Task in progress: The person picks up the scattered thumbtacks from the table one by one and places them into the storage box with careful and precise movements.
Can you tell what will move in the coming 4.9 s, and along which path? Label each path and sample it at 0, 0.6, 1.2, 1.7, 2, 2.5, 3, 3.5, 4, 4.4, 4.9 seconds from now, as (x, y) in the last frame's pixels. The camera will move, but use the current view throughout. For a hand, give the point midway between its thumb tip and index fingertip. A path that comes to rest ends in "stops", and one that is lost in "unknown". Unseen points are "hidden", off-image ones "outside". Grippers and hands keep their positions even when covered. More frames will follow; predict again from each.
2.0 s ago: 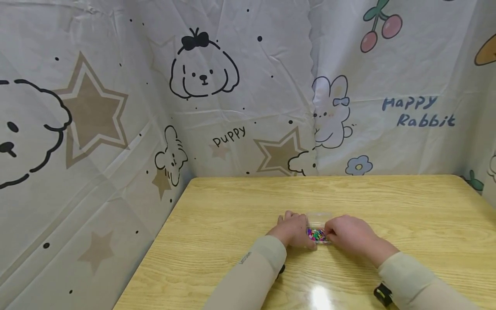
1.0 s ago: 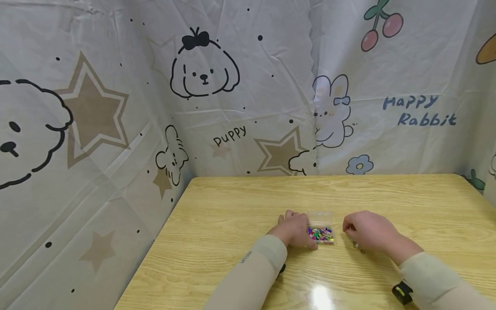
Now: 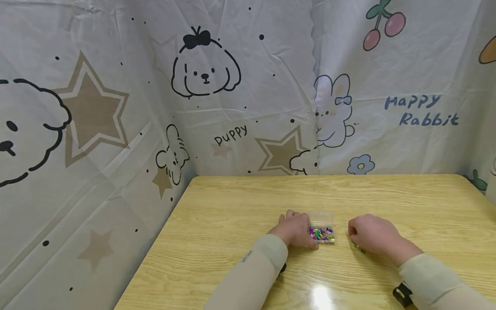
right hand: (345, 234) (341, 232) (332, 230) (325, 231) (323, 233) (321, 233) (323, 231) (341, 224) (354, 225) (357, 229) (354, 230)

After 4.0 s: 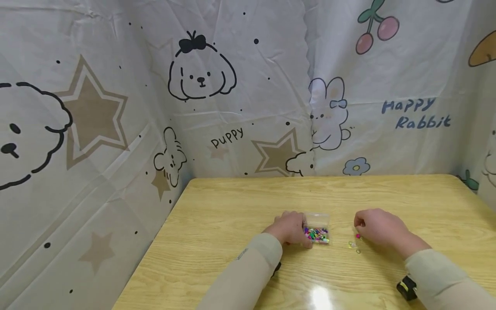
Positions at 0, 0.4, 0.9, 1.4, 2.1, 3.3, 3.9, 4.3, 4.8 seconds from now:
right hand: (349, 226) (352, 230) (349, 231) (337, 228) (318, 231) (321, 229) (341, 225) (349, 230) (349, 235)

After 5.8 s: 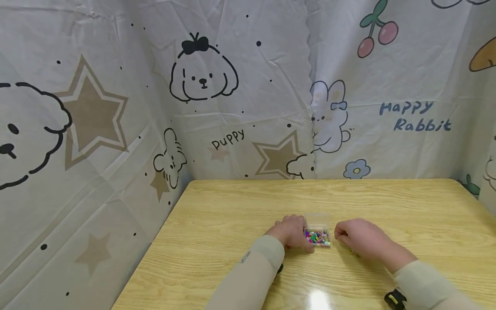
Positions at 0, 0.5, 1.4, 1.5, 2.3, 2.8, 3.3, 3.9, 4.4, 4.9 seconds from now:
right hand: (329, 236) (318, 234) (321, 235) (325, 232) (343, 233) (344, 237) (338, 235) (323, 235) (318, 237) (318, 236)

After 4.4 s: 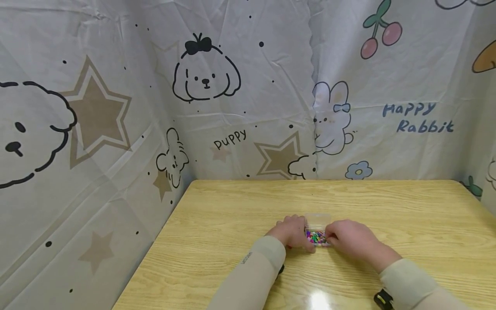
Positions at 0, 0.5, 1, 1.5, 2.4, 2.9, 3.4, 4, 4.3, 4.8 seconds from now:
right hand: (319, 238) (319, 237) (330, 233) (341, 238) (338, 237) (325, 235) (319, 236) (319, 238) (321, 235) (338, 236)

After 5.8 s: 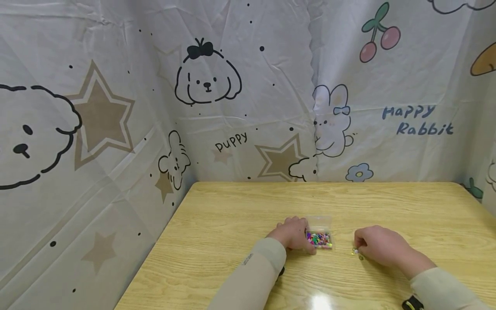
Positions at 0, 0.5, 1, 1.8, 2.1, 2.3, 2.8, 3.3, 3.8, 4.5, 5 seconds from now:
right hand: (350, 244) (344, 239) (331, 237) (320, 237) (319, 238) (320, 239) (319, 239) (330, 235) (341, 239) (347, 243) (348, 239)

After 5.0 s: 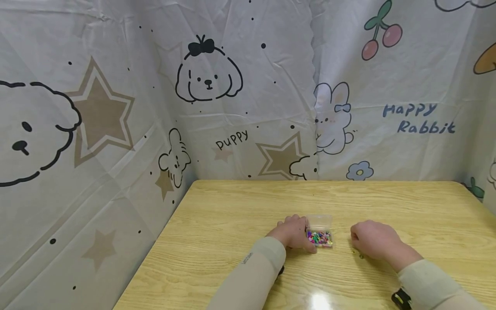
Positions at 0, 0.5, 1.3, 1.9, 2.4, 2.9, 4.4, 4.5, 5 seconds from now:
right hand: (349, 237) (334, 236) (320, 235) (318, 237) (322, 234) (333, 231) (349, 238) (348, 237) (340, 235)

